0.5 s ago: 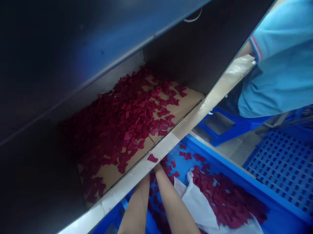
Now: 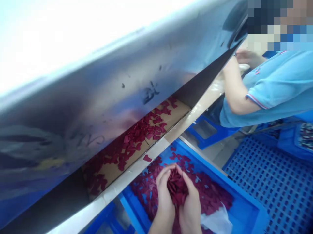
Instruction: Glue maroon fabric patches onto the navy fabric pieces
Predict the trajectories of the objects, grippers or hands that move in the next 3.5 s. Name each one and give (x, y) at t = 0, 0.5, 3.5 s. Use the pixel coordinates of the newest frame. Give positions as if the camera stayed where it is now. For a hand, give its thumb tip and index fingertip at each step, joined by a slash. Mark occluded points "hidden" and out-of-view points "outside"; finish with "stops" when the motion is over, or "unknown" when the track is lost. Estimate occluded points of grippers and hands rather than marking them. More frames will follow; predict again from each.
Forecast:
left hand: (168, 166)/(171, 163) (141, 147)/(144, 136) (142, 103)/(144, 98)
right hand: (178, 170)/(174, 164) (197, 138)/(193, 127) (169, 101)/(164, 100)

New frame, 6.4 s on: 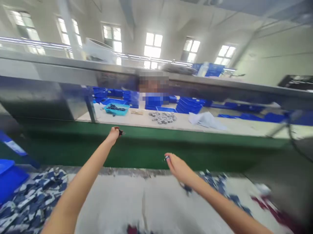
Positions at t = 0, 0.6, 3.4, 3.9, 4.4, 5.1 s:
navy and white fabric piece: (119, 132) outside hidden outside outside outside
navy and white fabric piece: (167, 158) (242, 211) hidden hidden hidden hidden
left hand: (128, 127)/(128, 127) outside unknown
right hand: (170, 159)/(166, 157) (237, 218)/(226, 199) unknown

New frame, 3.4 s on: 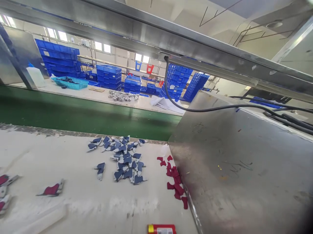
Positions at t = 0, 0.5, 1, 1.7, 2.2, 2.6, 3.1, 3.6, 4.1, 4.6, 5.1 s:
clear plastic glue bottle: (46, 220) (46, 220) (46, 220) (46, 220) (45, 228) outside outside outside outside outside outside
navy and white fabric piece: hidden outside outside outside outside (30, 229) (30, 229) outside outside outside outside
fabric piece with maroon patch: (51, 190) (51, 190) (51, 190) (51, 190) (51, 190) (47, 190) outside outside stops
handful of maroon patches: hidden hidden outside (74, 232) (67, 231) stops

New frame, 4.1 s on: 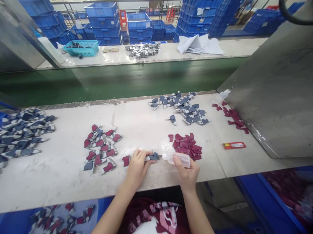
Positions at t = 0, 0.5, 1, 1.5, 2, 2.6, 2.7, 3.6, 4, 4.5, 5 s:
clear plastic glue bottle: (179, 159) (178, 158) (180, 160) (186, 162) (174, 161) (173, 161) (174, 161) (189, 161) (155, 141) (148, 142) (148, 142)
navy and white fabric piece: (154, 157) (154, 156) (154, 156) (154, 155) (154, 156) (154, 156) (154, 156) (154, 156) (140, 155) (144, 160) (154, 158)
left hand: (152, 159)/(153, 156) (152, 159)/(152, 156) (152, 158)/(152, 156) (153, 158)/(152, 155) (153, 158)/(153, 156) (153, 159)/(153, 155) (153, 159)/(152, 156) (153, 159)/(152, 156) (141, 158)/(139, 156) (143, 163)/(142, 160) (156, 163)/(154, 157)
right hand: (174, 155)/(173, 158) (173, 154)/(173, 158) (176, 155)/(174, 157) (180, 157)/(178, 158) (169, 156)/(169, 156) (170, 156)/(169, 161) (170, 156)/(170, 161) (184, 155)/(184, 157) (148, 144)/(157, 135) (166, 141)/(168, 128) (169, 150)/(166, 150)

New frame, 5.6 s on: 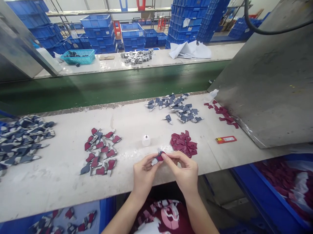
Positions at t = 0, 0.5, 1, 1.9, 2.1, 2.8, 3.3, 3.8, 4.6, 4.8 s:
clear plastic glue bottle: (146, 140) (146, 140) (146, 140) (146, 140) (146, 140) (146, 140) (146, 140) (146, 140) (146, 140) (152, 149)
navy and white fabric piece: (158, 157) (161, 158) (163, 163) (162, 164) (160, 163) (155, 160) (154, 166) (155, 166) hidden hidden
maroon fabric patch: (160, 157) (161, 159) (163, 165) hidden hidden (157, 159) (155, 165) (156, 165) hidden hidden
left hand: (163, 162)/(160, 156) (166, 162)/(161, 157) (168, 167)/(165, 161) (166, 169)/(163, 163) (164, 167)/(161, 160) (153, 165)/(153, 154) (154, 168)/(158, 161) (155, 167)/(158, 162) (108, 117)/(110, 113) (139, 94)/(143, 89)
right hand: (164, 155)/(164, 158) (165, 158)/(165, 160) (168, 162)/(165, 159) (165, 161)/(163, 158) (164, 162)/(161, 155) (162, 159)/(157, 149) (159, 164)/(156, 168) (158, 166)/(157, 167) (141, 157)/(138, 142) (150, 154)/(144, 142)

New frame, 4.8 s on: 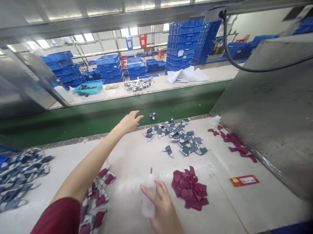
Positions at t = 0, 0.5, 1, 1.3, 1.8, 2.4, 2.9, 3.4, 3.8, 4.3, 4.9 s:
clear plastic glue bottle: (149, 197) (187, 221) (182, 217) (183, 224) (175, 219) (176, 215) (178, 216) (181, 215) (169, 214) (172, 215) (182, 215)
navy and white fabric piece: (152, 116) (146, 121) (140, 225) (146, 222) (144, 217) (144, 218) (142, 218) (140, 216) stops
left hand: (138, 124)/(142, 118) (143, 121)/(142, 120) (139, 204)/(145, 198) (145, 212)/(148, 206) (144, 209)/(147, 205) stops
right hand: (148, 201)/(139, 187) (172, 219)/(171, 196) (170, 212)/(171, 204) (172, 215)/(171, 210) (166, 210)/(166, 208) (168, 207)/(167, 206) (172, 208)/(169, 207) (173, 207)/(173, 204) (161, 206)/(162, 204) (163, 206)/(164, 209) (174, 207)/(176, 204)

